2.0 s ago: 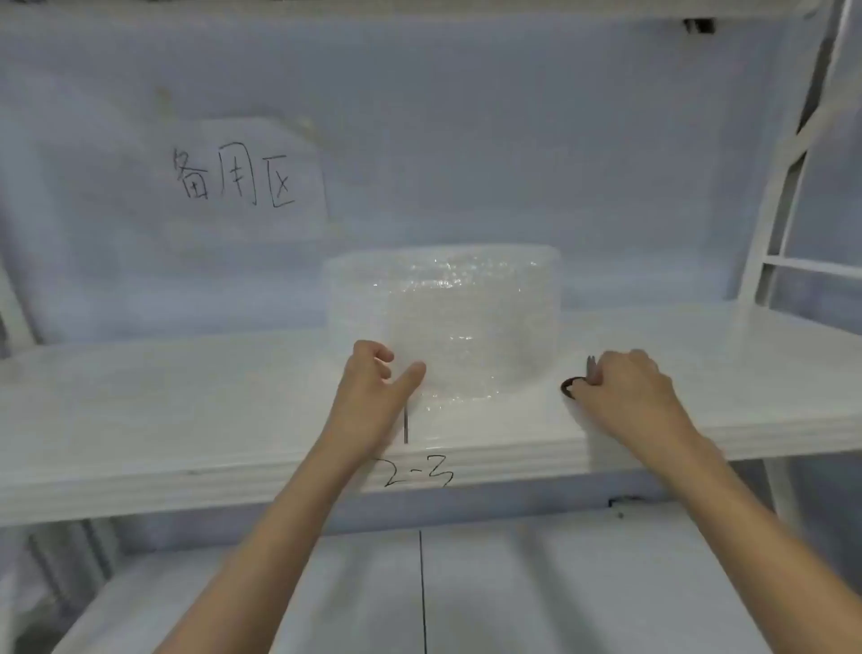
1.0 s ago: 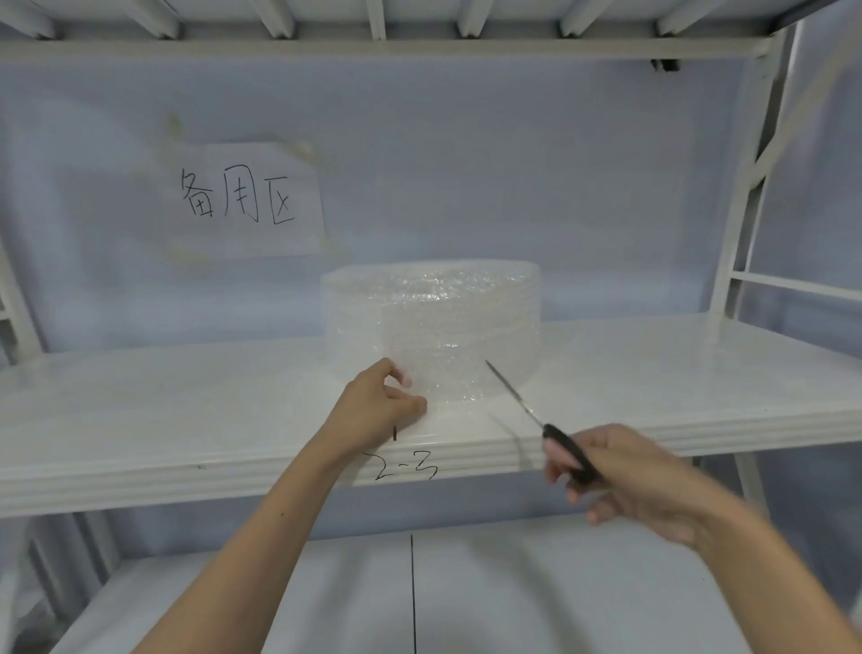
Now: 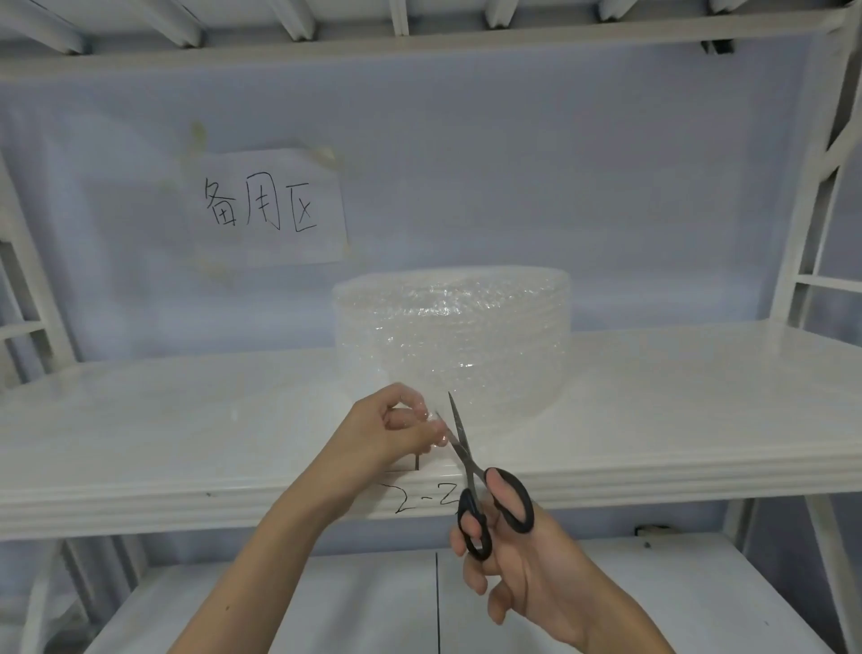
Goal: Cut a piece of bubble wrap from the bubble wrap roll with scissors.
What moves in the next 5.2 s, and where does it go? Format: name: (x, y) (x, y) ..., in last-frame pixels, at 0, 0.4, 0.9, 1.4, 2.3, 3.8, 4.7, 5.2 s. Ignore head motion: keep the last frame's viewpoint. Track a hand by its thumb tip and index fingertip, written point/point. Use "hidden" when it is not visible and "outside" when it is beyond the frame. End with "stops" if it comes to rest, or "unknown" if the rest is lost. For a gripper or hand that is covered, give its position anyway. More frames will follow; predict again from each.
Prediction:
black-handled scissors: (475, 475) (459, 483) (450, 489) (448, 475) (451, 441) (444, 418) (432, 401) (427, 387)
left hand: (441, 426)/(425, 420) (422, 439)/(421, 443) (417, 443)/(419, 451) (424, 421)/(422, 432) (435, 432)/(435, 441) (419, 387)/(423, 401) (419, 402)/(426, 414) (420, 417)/(424, 431)
right hand: (478, 475)/(473, 540) (462, 487)/(459, 544) (437, 502)/(459, 548) (433, 487)/(452, 534) (446, 441)/(456, 502) (436, 425)/(450, 468) (418, 403)/(432, 447) (412, 392)/(435, 438)

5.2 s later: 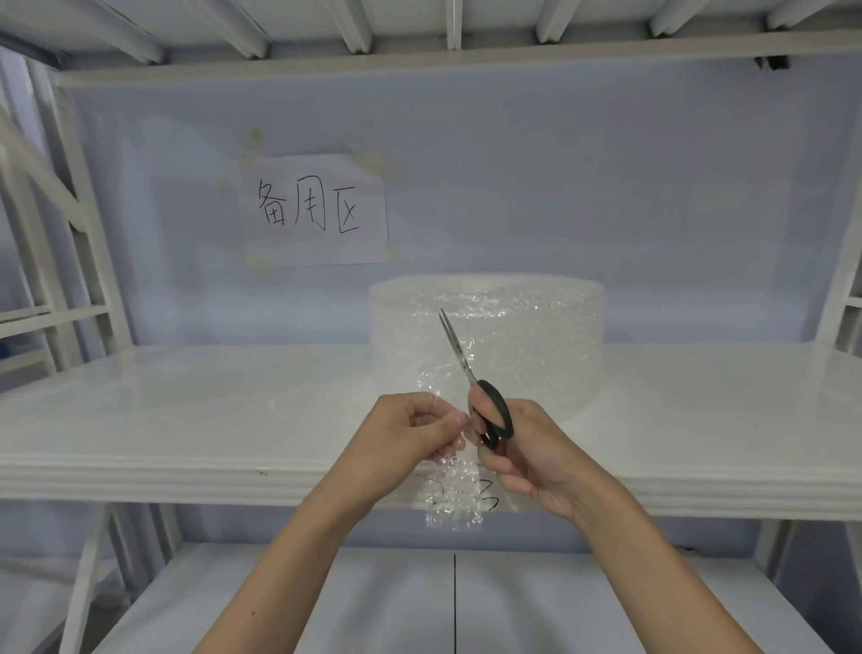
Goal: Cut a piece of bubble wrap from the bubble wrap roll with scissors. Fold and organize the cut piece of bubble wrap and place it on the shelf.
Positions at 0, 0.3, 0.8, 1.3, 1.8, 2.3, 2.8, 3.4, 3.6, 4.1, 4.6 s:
black-handled scissors: (475, 386) (482, 380) (636, 378) (632, 394) (602, 417) (624, 419) stops
small bubble wrap piece: (447, 454) (420, 431) (437, 424) (434, 425) (410, 419) (375, 407) (352, 407) (356, 406) (346, 406) (289, 411) (251, 413)
left hand: (462, 414)/(466, 428) (431, 394)/(436, 405) (452, 392)/(459, 405) (449, 391)/(457, 402) (428, 386)/(437, 399) (386, 382)/(392, 372) (348, 407)/(359, 391) (340, 416)/(357, 396) (328, 425)/(354, 401) (269, 413)/(269, 393) (224, 425)/(235, 427)
right hand: (460, 389)/(478, 434) (464, 404)/(450, 425) (613, 376)/(630, 435) (625, 399)/(647, 420) (610, 370)/(635, 396) (395, 396)/(390, 406) (364, 390)/(356, 385) (373, 363)/(360, 378) (356, 383)/(354, 385) (306, 386)/(313, 383) (272, 400)/(285, 398)

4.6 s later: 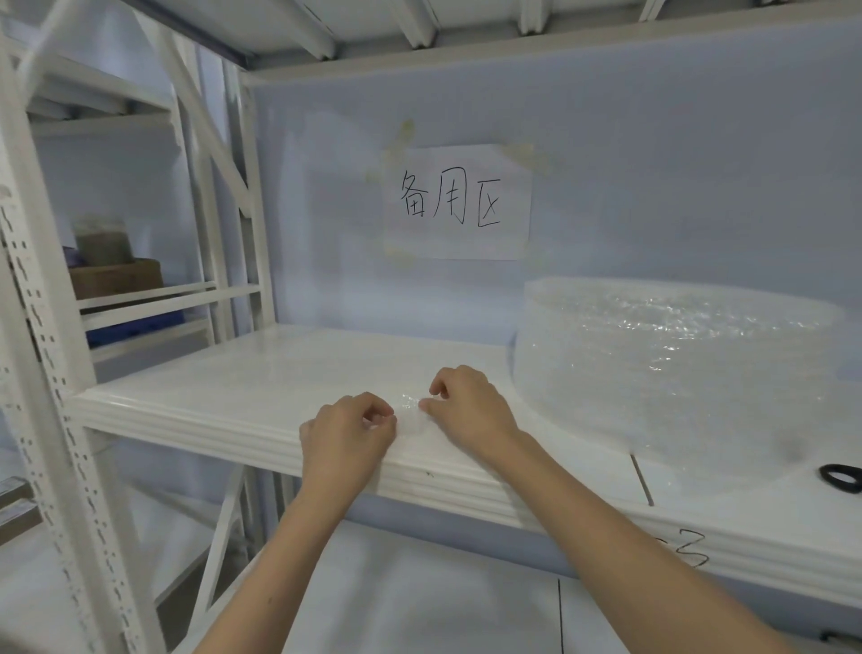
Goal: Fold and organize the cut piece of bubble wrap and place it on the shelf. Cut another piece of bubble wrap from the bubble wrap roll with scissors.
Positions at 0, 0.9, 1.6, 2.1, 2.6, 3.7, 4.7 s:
black-handled scissors: (843, 476) (838, 475) outside outside (745, 566) (685, 522) (686, 498)
bubble wrap roll: (677, 380) (677, 380) (686, 377) (689, 377) (687, 374) (689, 374) (698, 376)
small bubble wrap piece: (407, 407) (426, 418) stops
left hand: (386, 416)/(395, 420) (684, 435)/(659, 412) (694, 456)/(692, 468) (694, 468)/(704, 485) (681, 450)/(683, 459) (668, 479)/(664, 485) (682, 410)/(680, 445)
right hand: (426, 396)/(435, 395) outside outside outside (806, 567)/outside (726, 541)/(732, 599) (706, 531)/(744, 574)

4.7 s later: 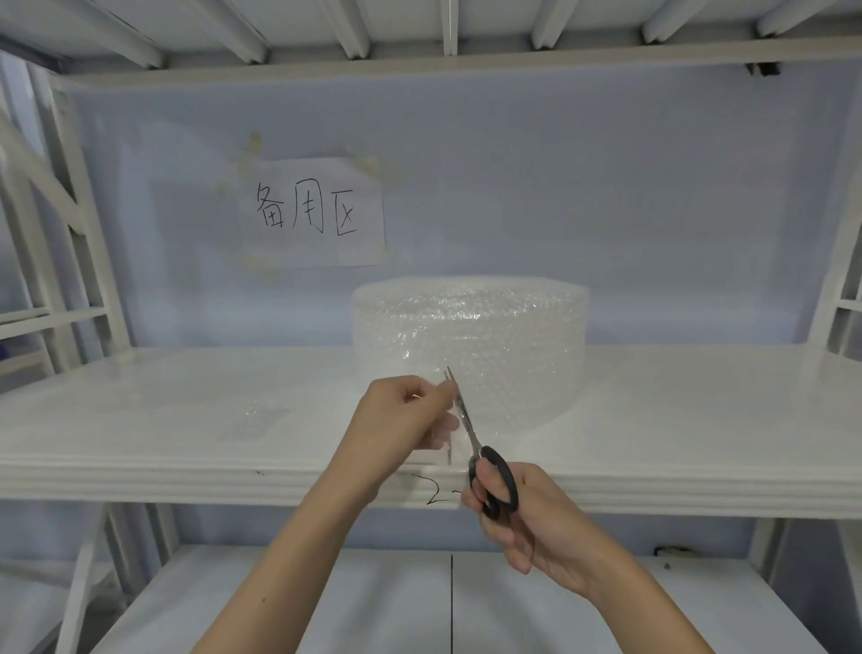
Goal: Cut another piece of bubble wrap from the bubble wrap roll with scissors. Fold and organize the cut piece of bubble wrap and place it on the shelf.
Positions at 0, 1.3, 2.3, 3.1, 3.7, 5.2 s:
black-handled scissors: (480, 453) (467, 417) (458, 385) (547, 345) (606, 417) (627, 417)
small bubble wrap piece: hidden (440, 439) (440, 439) (399, 420) (420, 429) (367, 422)
left hand: (452, 381)/(454, 410) (440, 367)/(445, 400) (449, 402)/(451, 421) (418, 397)/(427, 407) (443, 400)/(452, 412) (354, 410)/(366, 395)
right hand: (466, 474)/(485, 500) (461, 429)/(474, 467) (446, 391)/(446, 433) (522, 370)/(505, 384) (624, 401)/(640, 406) (388, 396)/(376, 390)

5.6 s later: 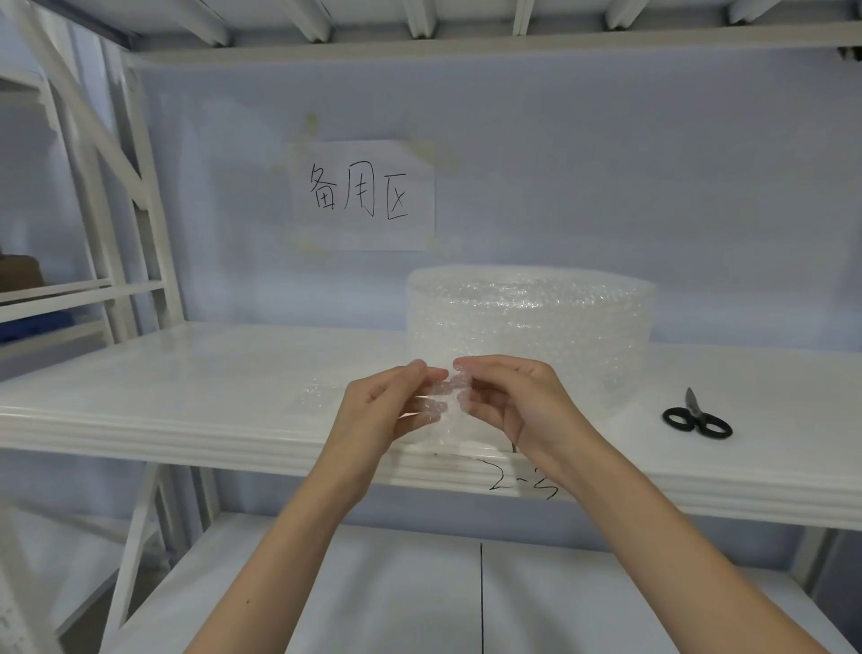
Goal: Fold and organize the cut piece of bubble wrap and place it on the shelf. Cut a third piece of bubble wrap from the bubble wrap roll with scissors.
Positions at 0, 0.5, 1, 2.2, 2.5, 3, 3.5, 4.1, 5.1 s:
black-handled scissors: (696, 418) (696, 418) (696, 418) (696, 418) (670, 415) (687, 413) (727, 427) (616, 520) (568, 476)
small bubble wrap piece: (447, 406) (399, 396) (341, 392) (354, 396) stops
left hand: (423, 369)/(448, 376) (391, 393)/(386, 370) (311, 395)/(316, 387) (453, 386)/(464, 379) (532, 397)/(524, 390) (535, 413)/(536, 412) (548, 431)/(549, 418) (533, 424)/(533, 434) (534, 426)/(531, 434)
right hand: (466, 369)/(454, 368) (412, 371)/(408, 363) (365, 376)/(366, 369) (557, 359)/(579, 399) (690, 395)/(713, 415) (696, 424)/(733, 430) (736, 425)/(771, 460) (633, 514)/(631, 577) (577, 480)/(581, 520)

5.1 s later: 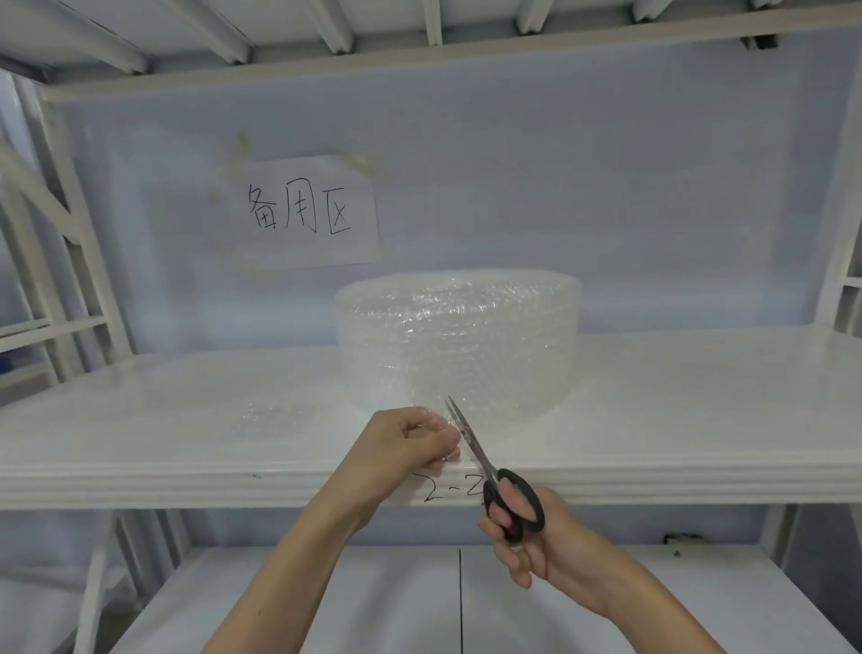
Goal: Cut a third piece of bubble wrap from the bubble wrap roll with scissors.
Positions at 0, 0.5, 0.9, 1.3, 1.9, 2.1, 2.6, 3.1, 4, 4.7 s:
black-handled scissors: (496, 480) (484, 468) (481, 472) (474, 447) (466, 446) (463, 447) (459, 427) (453, 415) (472, 448) (476, 460)
left hand: (458, 433)/(456, 441) (464, 444)/(458, 452) (451, 408)/(453, 428) (455, 413)/(455, 437) (448, 401)/(447, 427) (434, 379)/(436, 396) (435, 390)/(443, 405) (439, 396)/(443, 414) (420, 363)/(426, 368) (421, 369)/(429, 382)
right hand: (491, 485)/(504, 524) (482, 478)/(492, 517) (473, 483)/(492, 522) (469, 450)/(484, 499) (458, 451)/(479, 496) (452, 453)/(475, 500) (449, 427)/(463, 481) (441, 414)/(457, 468) (469, 459)/(471, 504) (473, 467)/(473, 518)

